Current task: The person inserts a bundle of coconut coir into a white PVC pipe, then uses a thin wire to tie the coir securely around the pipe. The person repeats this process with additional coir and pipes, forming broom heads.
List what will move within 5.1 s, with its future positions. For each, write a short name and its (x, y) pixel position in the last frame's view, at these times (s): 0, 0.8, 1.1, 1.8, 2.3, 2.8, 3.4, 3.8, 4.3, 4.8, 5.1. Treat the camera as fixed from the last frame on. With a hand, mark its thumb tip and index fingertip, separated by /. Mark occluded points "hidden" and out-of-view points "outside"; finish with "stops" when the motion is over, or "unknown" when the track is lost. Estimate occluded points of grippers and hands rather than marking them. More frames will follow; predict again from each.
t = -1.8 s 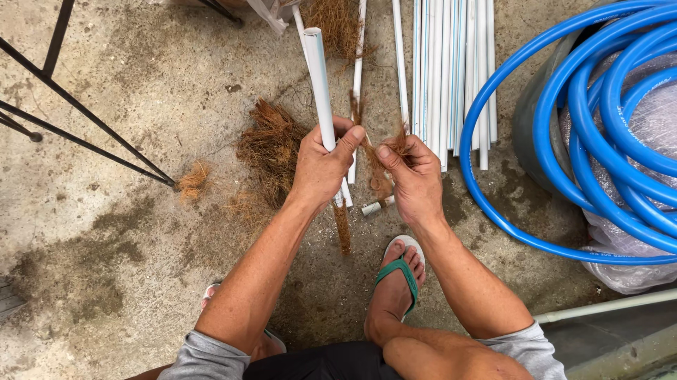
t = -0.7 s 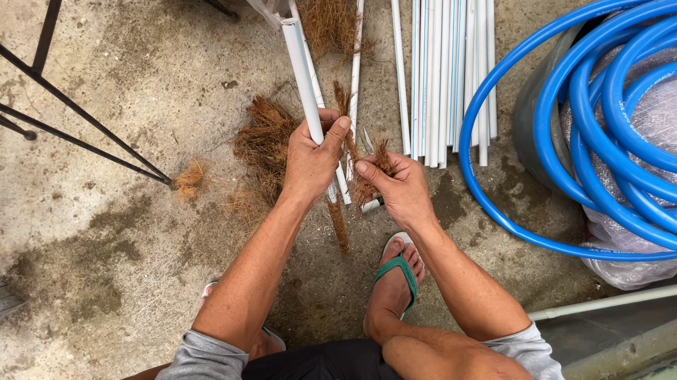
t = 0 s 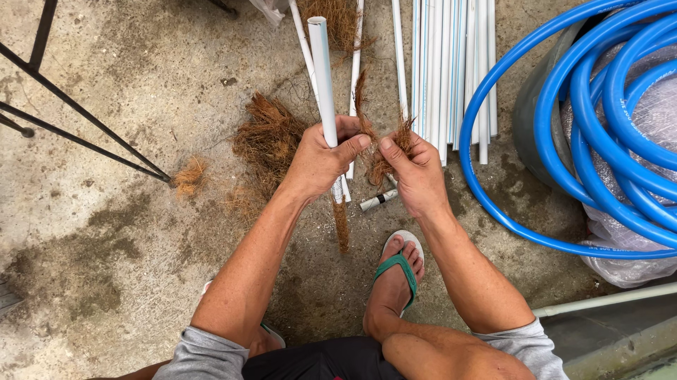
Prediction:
white PVC pipe with coir-wrapped end: (330, 135) (332, 137) (332, 138) (300, 134) (320, 138) (322, 138) (323, 139) (331, 142) (328, 141) (328, 139) (324, 137)
bundle of brown coconut coir: (386, 146) (398, 131) (391, 134) (488, 102) (380, 128) (391, 127) (401, 121) (385, 130) (400, 124) (376, 135) (367, 132)
left hand: (367, 140)/(366, 134) (368, 143)/(363, 145) (368, 143)/(360, 147) (330, 125)/(328, 127) (355, 131)/(352, 133) (355, 132)/(352, 134) (358, 134)/(354, 138) (365, 138)/(361, 143) (361, 135)/(358, 138) (361, 132)/(360, 121) (352, 123)/(357, 126)
right hand: (386, 144)/(382, 143) (398, 128)/(396, 123) (389, 139)/(391, 117) (502, 82)/(489, 86) (373, 133)/(376, 125) (383, 124)/(380, 126) (386, 122)/(384, 120) (372, 134)/(369, 128) (390, 123)/(380, 129) (362, 147)/(360, 149) (365, 144)/(361, 158)

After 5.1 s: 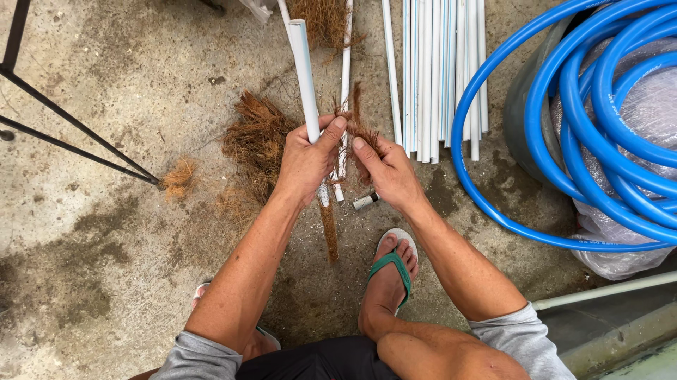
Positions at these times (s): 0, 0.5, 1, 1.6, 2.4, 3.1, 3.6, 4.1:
white PVC pipe with coir-wrapped end: (314, 137) (312, 134) (296, 124) (255, 106) (221, 102) (213, 134) (216, 138) (213, 141)
bundle of brown coconut coir: (358, 131) (347, 134) (330, 127) (278, 88) (232, 80) (234, 94) (238, 103) (227, 106)
left hand: (342, 122)/(347, 125) (338, 120)/(348, 119) (320, 112)/(328, 110) (274, 95)/(278, 88) (232, 88)/(246, 88) (235, 105)/(243, 92) (226, 107)/(248, 98) (228, 114)/(248, 106)
right hand: (356, 144)/(352, 157) (349, 153)/(354, 168) (360, 143)/(351, 129) (432, 30)/(412, 23) outside (269, 110)/(264, 62) (251, 123)/(253, 101) (247, 131)/(247, 106)

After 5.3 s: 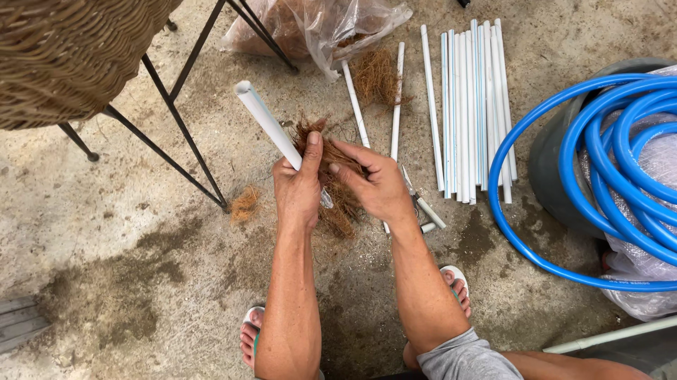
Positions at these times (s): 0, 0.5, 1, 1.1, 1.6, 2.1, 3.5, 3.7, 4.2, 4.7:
white PVC pipe with coir-wrapped end: (296, 164) (280, 162) (317, 172) (321, 172) (308, 171) (306, 170) (356, 151) (362, 155) (368, 158) (372, 161)
bundle of brown coconut coir: (323, 150) (313, 151) (338, 155) (342, 158) (339, 161) (336, 157) (370, 85) (348, 122) (350, 130) (353, 136)
left hand: (314, 137)/(326, 149) (295, 136)/(302, 161) (343, 149)/(338, 172) (348, 153)/(342, 179) (331, 152)/(339, 159) (328, 150)/(335, 156) (354, 157)/(368, 127) (363, 161)/(378, 149) (376, 167)/(378, 157) (382, 170)/(387, 157)
right hand: (333, 171)/(335, 141) (365, 161)/(365, 134) (356, 147)/(360, 121) (359, 147)/(363, 123) (331, 184)/(334, 135) (342, 173)/(339, 141) (410, 121)/(417, 82) (383, 141)/(383, 102) (381, 149)/(377, 117) (384, 147)/(377, 120)

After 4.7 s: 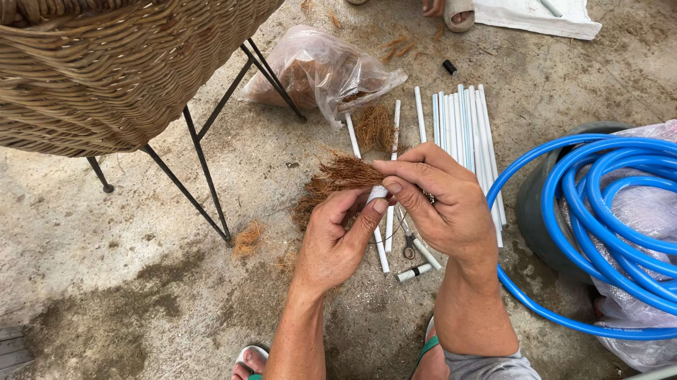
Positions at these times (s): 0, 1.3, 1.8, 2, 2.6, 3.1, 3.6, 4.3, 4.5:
white PVC pipe with coir-wrapped end: (376, 196) (373, 198) (368, 203) (369, 203) (346, 190) (326, 196) (319, 200) (317, 194) (311, 195)
bundle of brown coconut coir: (360, 174) (379, 186) (373, 185) (372, 185) (349, 177) (332, 184) (320, 182) (318, 174) (312, 173)
left hand: (384, 205)/(387, 194) (368, 201)/(373, 165) (363, 195)/(366, 178) (360, 195)/(360, 181) (336, 190)/(337, 177) (341, 199)/(325, 185) (322, 194)/(319, 177) (321, 191)/(318, 168) (314, 189)/(314, 166)
right hand: (387, 184)/(381, 162) (378, 203)/(388, 177) (382, 198)/(388, 182) (380, 199)/(390, 187) (349, 199)/(360, 191) (331, 208)/(337, 201) (317, 213)/(321, 201) (316, 211)/(316, 199) (328, 221)/(325, 212)

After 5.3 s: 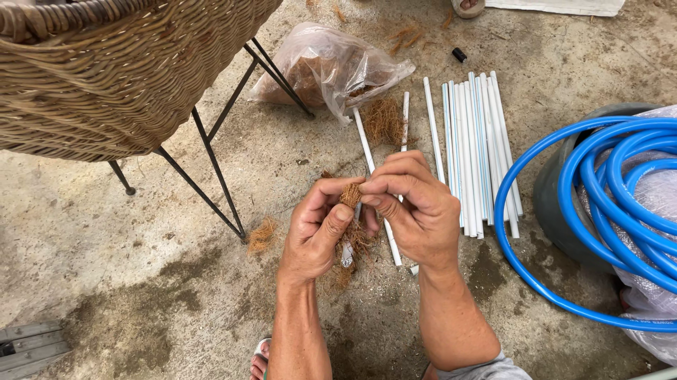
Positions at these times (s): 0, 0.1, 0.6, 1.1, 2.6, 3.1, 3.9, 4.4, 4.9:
white PVC pipe with coir-wrapped end: (348, 237) (348, 237) (355, 231) (370, 242) hidden (311, 234) (295, 236) (318, 221) (344, 217)
bundle of brown coconut coir: (351, 195) (352, 193) (366, 186) (383, 180) hidden (309, 222) (283, 231) (272, 198) (309, 199)
left hand: (348, 210)/(361, 186) (350, 208)/(363, 184) (357, 199)/(371, 189) (380, 191)/(382, 191) (297, 214)/(314, 177) (324, 231)/(319, 174) (325, 208)/(325, 219) (295, 181)/(299, 207) (337, 177)/(336, 202)
right hand: (368, 197)/(367, 187) (371, 193)/(368, 183) (380, 185)/(369, 165) (384, 190)/(387, 163) (299, 252)/(315, 204) (300, 245)/(308, 207) (287, 252)/(290, 227) (354, 213)/(334, 203) (341, 219)/(345, 212)

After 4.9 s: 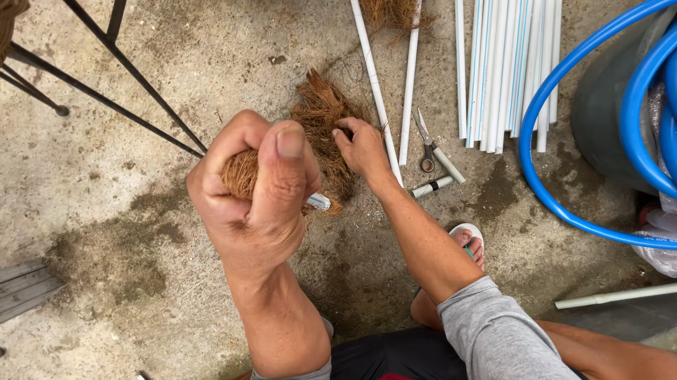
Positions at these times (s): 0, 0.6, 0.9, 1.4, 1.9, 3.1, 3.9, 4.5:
white PVC pipe with coir-wrapped end: (310, 198) (307, 196) (309, 201) (316, 209) (305, 231) (318, 244) (337, 236) (348, 234)
bundle of brown coconut coir: (242, 174) (231, 176) (240, 180) (261, 183) (252, 196) (314, 236) (335, 230) (347, 226)
small tuft of coconut coir: (330, 114) (311, 76) (320, 73) hidden hidden hidden hidden hidden
left hand: (290, 128)/(297, 167) (282, 133)/(283, 170) (291, 136)/(293, 177) (312, 145)/(310, 182) (299, 157)/(315, 153) (371, 194)/(354, 138) (387, 199)/(385, 177) (406, 191)/(390, 189)
right hand: (333, 127)/(339, 115) (340, 78)/(336, 67) (349, 77)/(354, 42) (355, 136)/(349, 117) (356, 104)/(361, 88) (385, 191)/(384, 165) (409, 209)/(407, 168) (448, 152)/(439, 119)

